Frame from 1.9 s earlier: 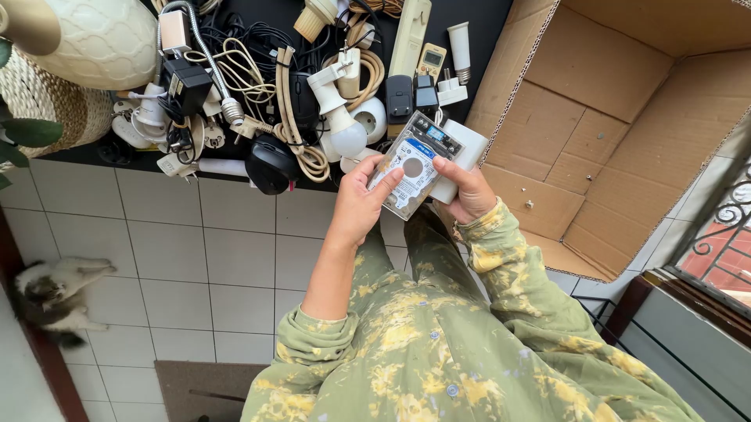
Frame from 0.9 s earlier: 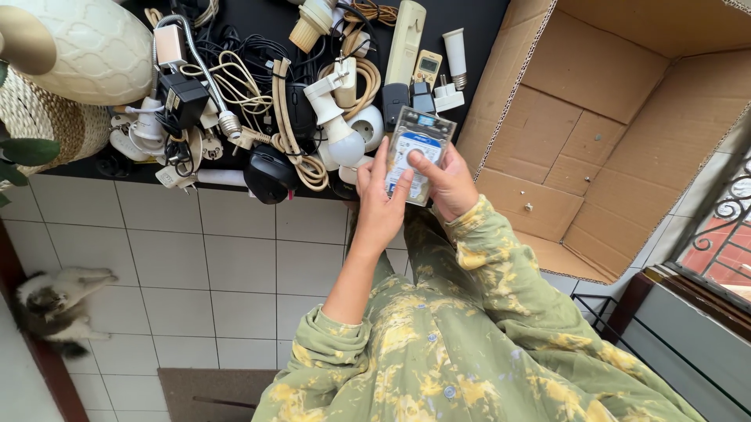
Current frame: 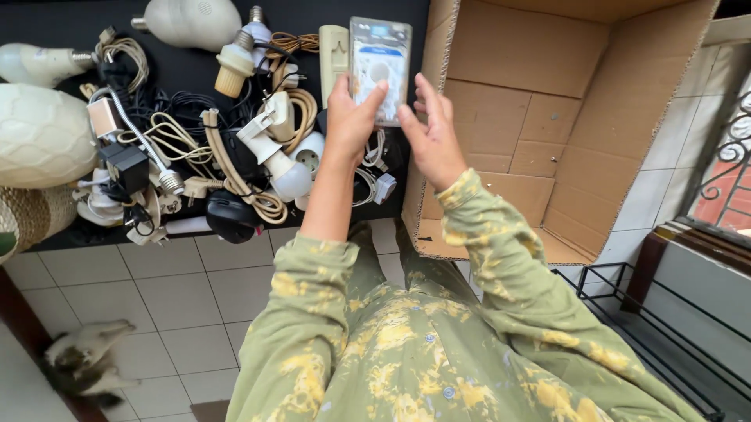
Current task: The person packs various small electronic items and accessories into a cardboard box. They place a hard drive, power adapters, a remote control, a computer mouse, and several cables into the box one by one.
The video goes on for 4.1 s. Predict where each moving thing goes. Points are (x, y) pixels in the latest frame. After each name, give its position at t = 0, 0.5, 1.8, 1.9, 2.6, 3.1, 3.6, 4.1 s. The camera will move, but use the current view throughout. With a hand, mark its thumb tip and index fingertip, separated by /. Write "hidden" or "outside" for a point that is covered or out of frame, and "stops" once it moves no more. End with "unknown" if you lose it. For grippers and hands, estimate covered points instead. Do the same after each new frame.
hard drive in clear case: (379, 70) (402, 39) (391, 56) stops
small white plastic piece: (499, 200) (499, 200) (498, 187) (502, 183) (492, 194) (463, 191) (431, 182) (414, 195)
slim white tube bulb: hidden hidden hidden (368, 67) (353, 73) stops
left hand: (385, 84)/(373, 69) (412, 53)/(384, 42) (404, 62)/(390, 47) (414, 75)/(407, 63) (499, 204)/(510, 181) (464, 183)/(470, 182) (427, 181)/(434, 170) (411, 194)/(418, 185)
right hand: (405, 115)/(419, 83) (429, 136)/(418, 114) (499, 192)/(498, 184) (510, 187)/(505, 177) (501, 191)/(499, 177) (481, 199)/(470, 181) (443, 171)/(448, 157) (432, 158)/(436, 155)

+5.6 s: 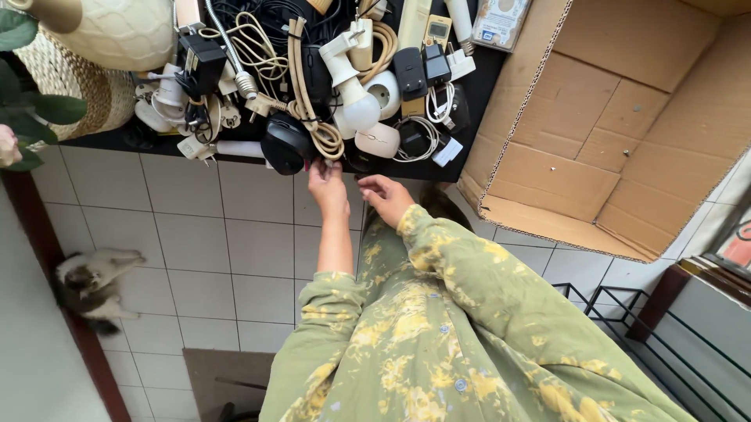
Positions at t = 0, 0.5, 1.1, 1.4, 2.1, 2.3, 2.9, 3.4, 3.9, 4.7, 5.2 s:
open cardboard box: (610, 117) (610, 117) (610, 117) (610, 117) (610, 117) (610, 117) (610, 117) (603, 114) (628, 118) (686, 248) (683, 266)
small metal screw: (625, 154) (625, 154) (597, 147) (580, 142) hidden hidden hidden hidden hidden hidden hidden
left hand: (337, 164)/(323, 155) (341, 165)/(325, 154) (495, 149)/(493, 141) (586, 153)/(591, 136) (586, 156)/(588, 150) (509, 154)/(505, 147) (332, 150)/(325, 147) (343, 167)/(344, 161) (498, 147)/(494, 140) (716, 311)/(702, 280) outside
right hand: (366, 193)/(361, 183) (486, 210)/(475, 195) (629, 146)/(627, 141) (615, 136)/(625, 129) (658, 117)/(663, 111) (637, 110)/(640, 103) (507, 225)/(514, 198) (503, 206)/(493, 188) (600, 256)/(621, 240) outside outside

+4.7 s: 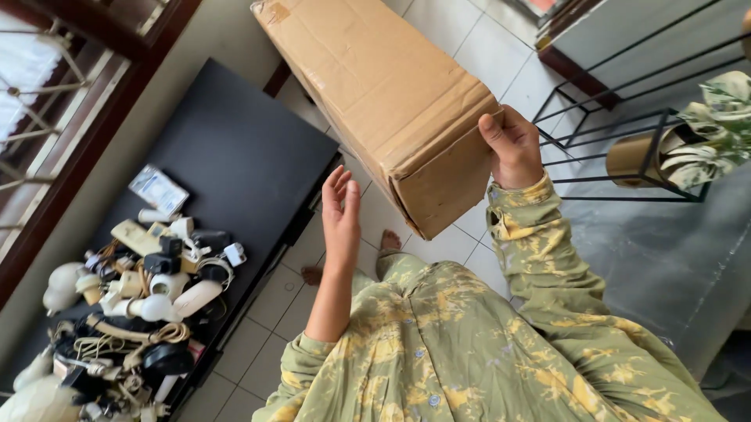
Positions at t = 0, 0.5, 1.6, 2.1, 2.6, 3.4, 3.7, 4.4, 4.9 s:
open cardboard box: (387, 100) (442, 73) (405, 35) (354, 23) (344, 6) outside (404, 36) (386, 48) (447, 37)
left hand: (354, 184)/(344, 166) (372, 67)/(376, 77) (331, 22)/(334, 31) outside outside outside outside/(300, 15) (358, 6)/(358, 53) (481, 105)/(460, 112)
right hand: (486, 116)/(476, 121) (597, 87)/(563, 69) (529, 43)/(509, 23) (569, 18)/(545, 12) (556, 33)/(537, 30) (543, 39)/(529, 33) (535, 34)/(525, 31) (480, 33)/(501, 17) (495, 69)/(513, 67)

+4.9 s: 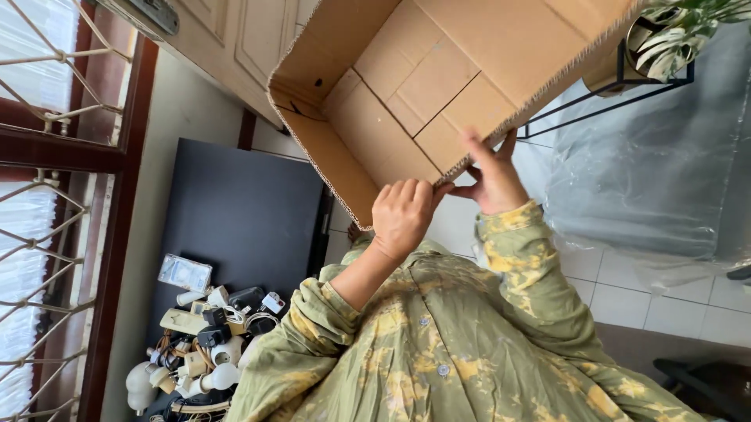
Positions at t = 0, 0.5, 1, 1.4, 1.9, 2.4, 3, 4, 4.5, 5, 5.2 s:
open cardboard box: (428, 82) (432, 81) (420, 96) (417, 97) (443, 112) (444, 154) (457, 113) (430, 98) (375, 121) (365, 158) (349, 153)
left hand: (451, 187)/(423, 201) (435, 179)/(417, 184) (365, 97)/(354, 98) (361, 93)/(357, 95) (387, 59)/(367, 25) (439, 227)/(426, 224) (291, 142)/(309, 152) (268, 132)/(288, 116) (293, 174)/(306, 171) (430, 285)/(427, 285) (422, 279)/(425, 272)
right hand: (464, 140)/(506, 114) (467, 163)/(486, 136) (459, 187)/(466, 168) (467, 186)/(477, 163) (482, 181)/(487, 165) (508, 169)/(506, 162) (592, 136)/(653, 113) (571, 114)/(538, 85) (458, 144)/(460, 110) (469, 170)/(439, 178) (446, 192)/(444, 176)

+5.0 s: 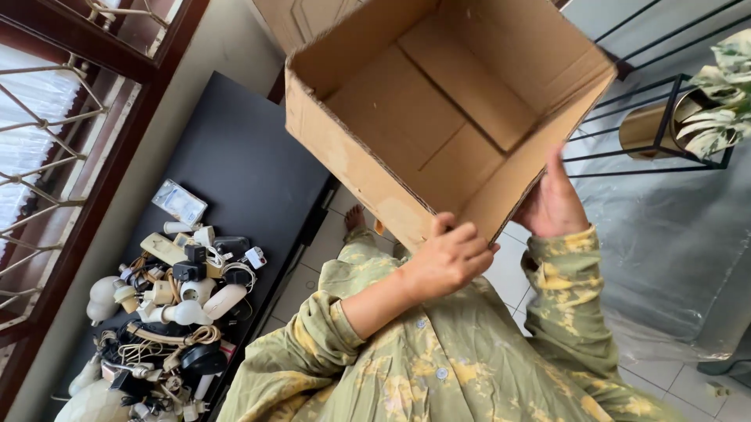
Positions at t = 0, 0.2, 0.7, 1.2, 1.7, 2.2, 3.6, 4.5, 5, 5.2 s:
open cardboard box: (446, 117) (422, 110) (497, 78) (483, 91) (484, 96) (478, 117) (357, 122) (474, 137) (453, 140) (442, 131)
left hand: (490, 256)/(487, 256) (477, 250)/(483, 243) (399, 94)/(398, 91) (399, 89)/(393, 88) (398, 93)/(396, 90) (397, 7)/outside (260, 139)/(278, 126) (502, 273)/(479, 263) (483, 299)/(485, 291) (450, 252)/(443, 236)
right hand: (547, 154)/(505, 157) (501, 174)/(501, 158) (512, 176)/(562, 140) (511, 184)/(548, 149) (517, 184)/(555, 146) (516, 183)/(543, 143) (569, 138)/(585, 114) (623, 115)/(565, 131) (568, 176)/(570, 131) (564, 178)/(568, 130)

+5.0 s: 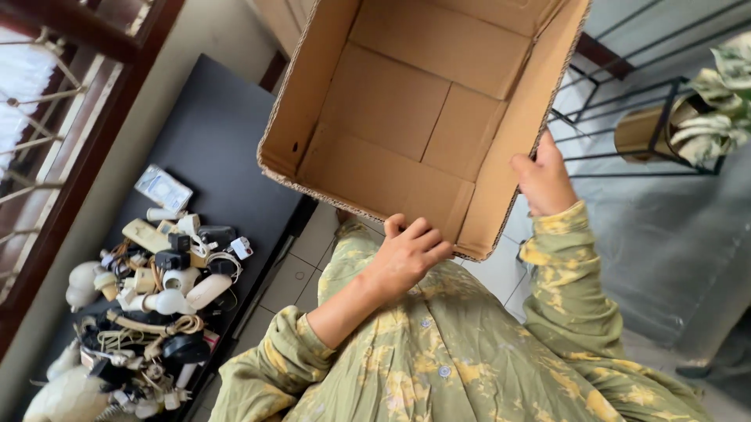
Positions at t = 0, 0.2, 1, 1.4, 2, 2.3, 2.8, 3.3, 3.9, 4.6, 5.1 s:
hard drive in clear case: (163, 189) (163, 189) (163, 189) (163, 189) (163, 189) (163, 189) (163, 189) (163, 189) (163, 189) (33, 177) (106, 168)
open cardboard box: (422, 117) (412, 111) (499, 84) (483, 60) (234, 103) (230, 90) (232, 66) (241, 62) (187, 74) stops
left hand: (444, 260)/(446, 252) (416, 218)/(411, 203) (400, 96)/(418, 95) (358, 144)/(377, 144) (323, 207)/(310, 214) (322, 176)/(319, 176) (335, 142)/(334, 137) (333, 136)/(333, 134) (195, 169)/(190, 176) (141, 139)/(137, 150) (112, 199)/(103, 197)
right hand: (514, 157)/(516, 119) (511, 157)/(515, 116) (711, 93)/(712, 77) (639, 75)/(620, 69) (340, 46)/(338, 55) (339, 56)/(321, 21) (336, 34)/(314, 6) (342, 24)/outside (233, 103)/(208, 76) (172, 150)/(167, 141) (99, 171)/(112, 174)

